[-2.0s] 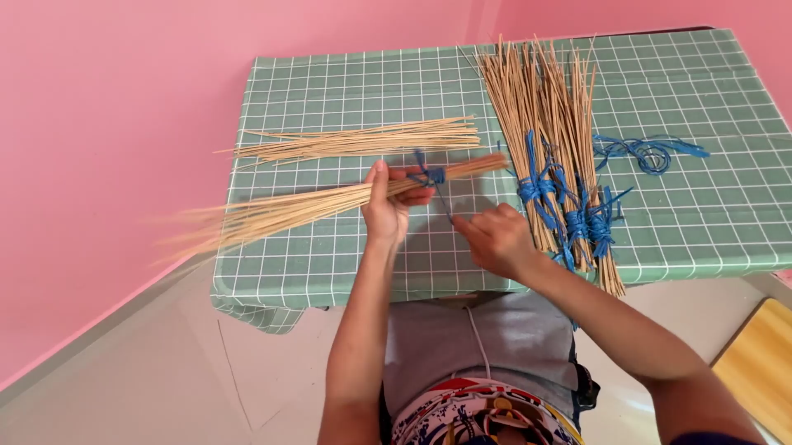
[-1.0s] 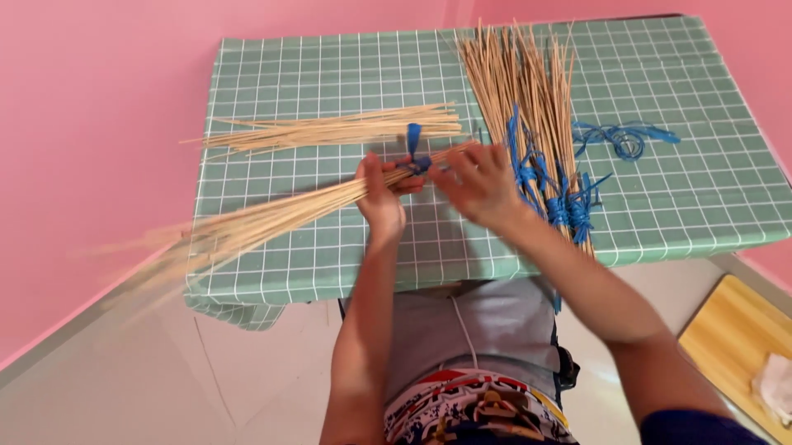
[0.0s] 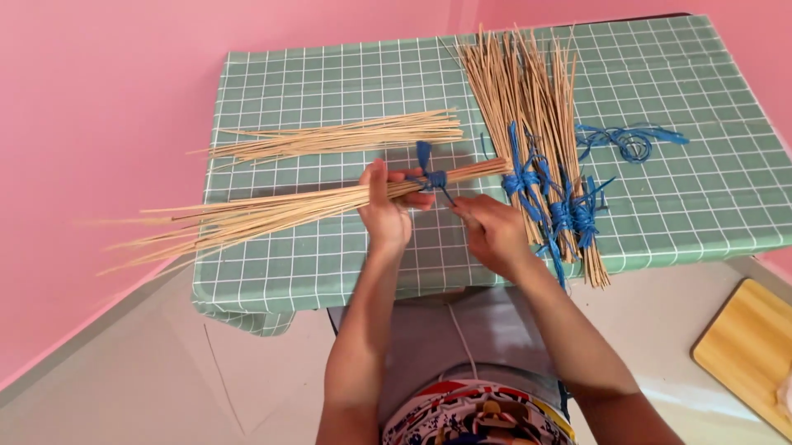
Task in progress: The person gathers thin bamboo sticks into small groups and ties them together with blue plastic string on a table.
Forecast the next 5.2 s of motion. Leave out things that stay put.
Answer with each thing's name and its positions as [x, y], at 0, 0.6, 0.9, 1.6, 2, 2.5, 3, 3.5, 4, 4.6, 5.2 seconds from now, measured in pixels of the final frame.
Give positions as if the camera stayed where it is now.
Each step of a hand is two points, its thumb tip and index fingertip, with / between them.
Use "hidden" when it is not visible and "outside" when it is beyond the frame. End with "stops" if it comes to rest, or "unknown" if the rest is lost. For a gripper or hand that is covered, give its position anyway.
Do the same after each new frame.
tied bundle of bamboo sticks: [340, 200] [349, 206] [349, 206] [359, 213] [359, 223] [359, 230] [359, 233] [354, 232] [354, 245] [345, 239] [338, 228]
blue plastic string: [436, 180] [457, 201] [461, 210] [450, 189] [443, 196] [450, 197] [459, 200] [448, 211] [458, 213] [454, 201] [450, 208]
left hand: [374, 166]/[393, 173] [408, 180]/[419, 190] [420, 187]/[426, 200] [395, 179]/[411, 187] [396, 188]/[409, 190] [426, 199]/[423, 188] [446, 202]/[447, 196] [438, 207]/[430, 193] [450, 219]/[448, 199] [450, 210]/[450, 205] [441, 211]/[443, 201]
right hand: [456, 211]/[454, 202] [490, 193]/[492, 186] [470, 187]/[469, 183] [470, 201]/[477, 193] [458, 197]/[459, 191] [461, 188]/[469, 179] [459, 194]/[458, 187] [450, 200]/[448, 193] [459, 199]/[457, 195] [458, 205]/[456, 199] [453, 211]/[450, 209]

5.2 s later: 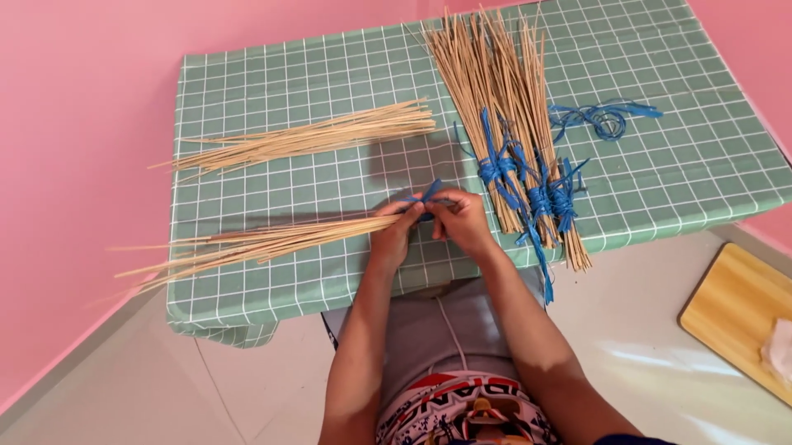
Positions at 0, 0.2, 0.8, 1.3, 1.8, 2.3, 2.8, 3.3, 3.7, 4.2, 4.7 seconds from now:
tied bundle of bamboo sticks: [316, 232] [318, 233] [323, 239] [326, 244] [326, 243] [322, 235] [332, 239] [319, 223] [322, 200] [346, 133] [424, 101]
blue plastic string: [427, 203] [424, 204] [417, 199] [412, 201] [416, 198] [416, 202] [415, 201] [408, 200] [408, 196] [438, 213] [441, 208]
left hand: [418, 206]/[420, 196] [417, 206]/[419, 198] [404, 203]/[412, 190] [395, 197]/[412, 192] [413, 204]/[410, 196] [408, 199]/[410, 185] [403, 201]/[407, 188] [387, 184]/[382, 171] [382, 171]/[366, 159] [434, 175]/[424, 168] [436, 199]/[443, 185]
right hand: [429, 206]/[426, 204] [430, 203]/[425, 197] [419, 187]/[418, 187] [417, 186]/[415, 186] [413, 196]/[414, 193] [406, 204]/[408, 199] [412, 204]/[412, 201] [426, 210]/[427, 203] [428, 216]/[431, 209] [424, 226]/[436, 186] [444, 203]/[434, 198]

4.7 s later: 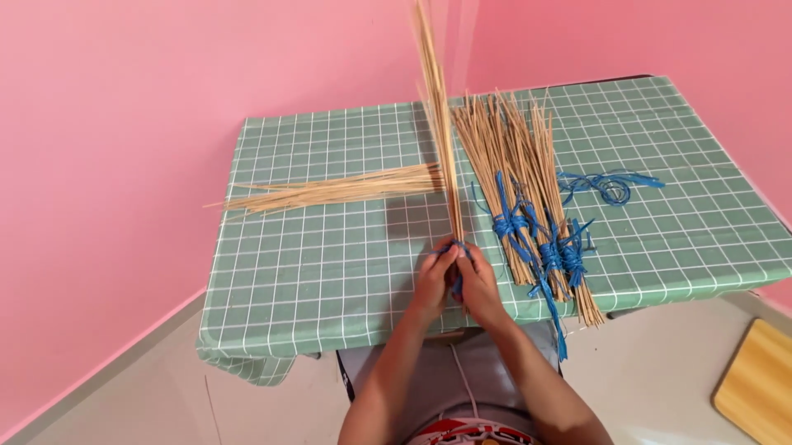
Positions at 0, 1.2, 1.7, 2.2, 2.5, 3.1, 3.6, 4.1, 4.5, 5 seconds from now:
tied bundle of bamboo sticks: [445, 161] [417, 327] [434, 288] [477, 202] [473, 202] [477, 195] stops
blue plastic string: [458, 257] [514, 365] [515, 344] [499, 248] [495, 244] [495, 237] stops
bunch of loose bamboo sticks: [344, 188] [344, 188] [344, 188] [344, 188] [344, 188] [344, 188] [344, 188] [344, 188] [347, 202] [353, 207]
left hand: [453, 248]/[460, 236] [259, 292]/[270, 286] [239, 310]/[260, 313] [331, 275]/[344, 280] [340, 279]/[353, 282] [372, 226]/[382, 233] [352, 229]/[360, 233] stops
right hand: [461, 253]/[451, 248] [523, 387]/[503, 356] [520, 359]/[507, 324] [495, 282]/[491, 243] [479, 277]/[485, 248] [450, 265]/[453, 241] [469, 220]/[471, 202] [429, 204]/[423, 182] [415, 209]/[413, 199] [425, 209]/[425, 202]

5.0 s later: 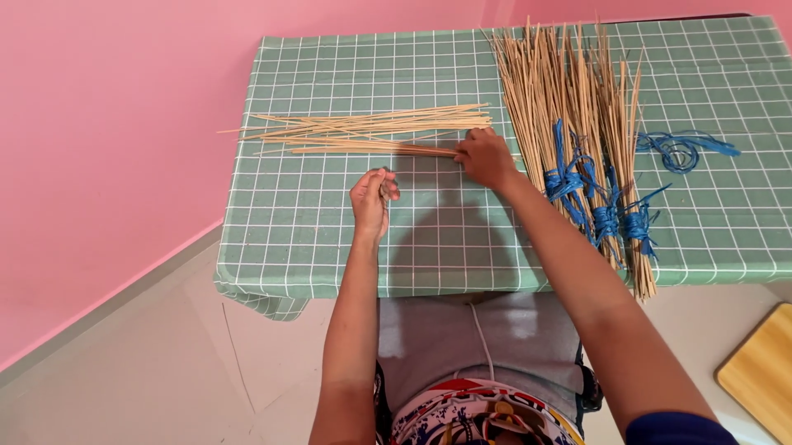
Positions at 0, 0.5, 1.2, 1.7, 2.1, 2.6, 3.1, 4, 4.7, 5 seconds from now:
bunch of loose bamboo sticks: [384, 146] [392, 150] [394, 156] [390, 148] [398, 133] [395, 160] [371, 179] [402, 199] [431, 200] [435, 203]
left hand: [381, 171]/[391, 177] [381, 171]/[392, 178] [382, 171]/[394, 178] [382, 173]/[392, 178] [399, 180]/[407, 186] [375, 146]/[397, 153] [332, 155]/[354, 187] [405, 175]/[422, 209] [430, 176]/[448, 214] [430, 180]/[450, 214]
right hand: [457, 157]/[458, 149] [461, 162]/[461, 152] [457, 164]/[454, 153] [453, 160]/[453, 156] [473, 141]/[473, 143] [469, 170]/[465, 169] [522, 226]/[607, 183] [573, 205]/[530, 179] [604, 191]/[553, 200] [598, 191]/[549, 197]

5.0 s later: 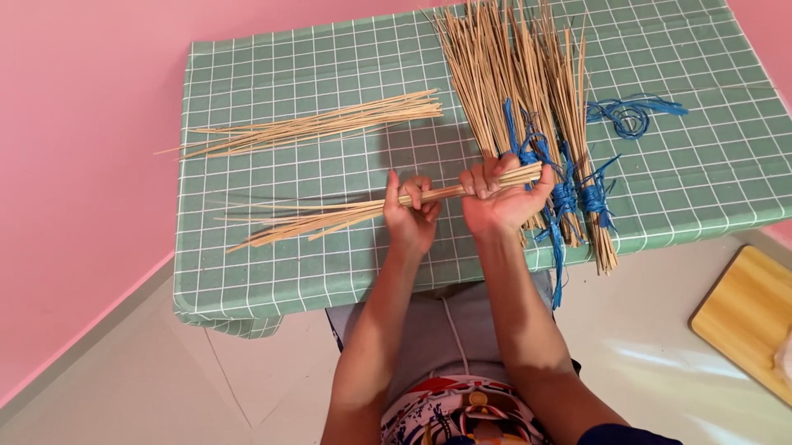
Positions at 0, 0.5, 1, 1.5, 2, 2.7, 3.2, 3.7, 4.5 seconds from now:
bunch of loose bamboo sticks: [381, 204] [353, 194] [342, 198] [341, 199] [339, 198] [340, 194] [343, 199] [342, 197] [349, 198]
left hand: [386, 173]/[411, 205] [357, 166]/[395, 172] [354, 170]/[392, 178] [354, 171]/[391, 181] [357, 168]/[396, 176] [354, 168]/[386, 156] [367, 168]/[398, 173] [372, 168]/[400, 182] [374, 167]/[411, 183]
right hand: [553, 164]/[505, 177] [528, 105]/[518, 104] [429, 118]/[428, 108] [447, 119]/[442, 112] [479, 107]/[475, 105] [455, 161]/[447, 155] [502, 158]/[454, 149] [492, 165]/[459, 165] [500, 167]/[467, 158]

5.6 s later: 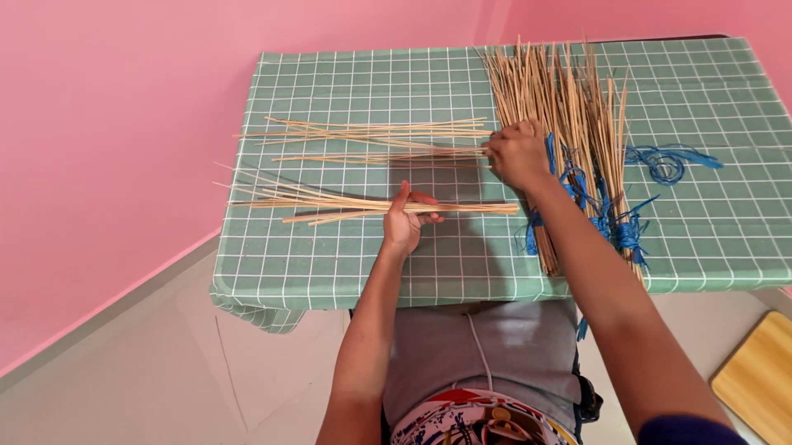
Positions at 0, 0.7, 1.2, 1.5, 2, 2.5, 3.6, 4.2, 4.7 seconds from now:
left hand: [401, 184]/[428, 201] [404, 183]/[425, 167] [399, 183]/[422, 189] [407, 185]/[424, 193] [412, 189]/[427, 198] [402, 183]/[429, 195] [402, 183]/[430, 196] [404, 182]/[432, 189] [418, 185]/[405, 161]
right hand: [491, 152]/[487, 149] [523, 180]/[512, 177] [549, 180]/[570, 163] [558, 183]/[510, 175] [530, 192]/[510, 193] [547, 176]/[524, 169] [483, 175]/[477, 166] [490, 158]/[474, 147] [494, 179]/[478, 173]

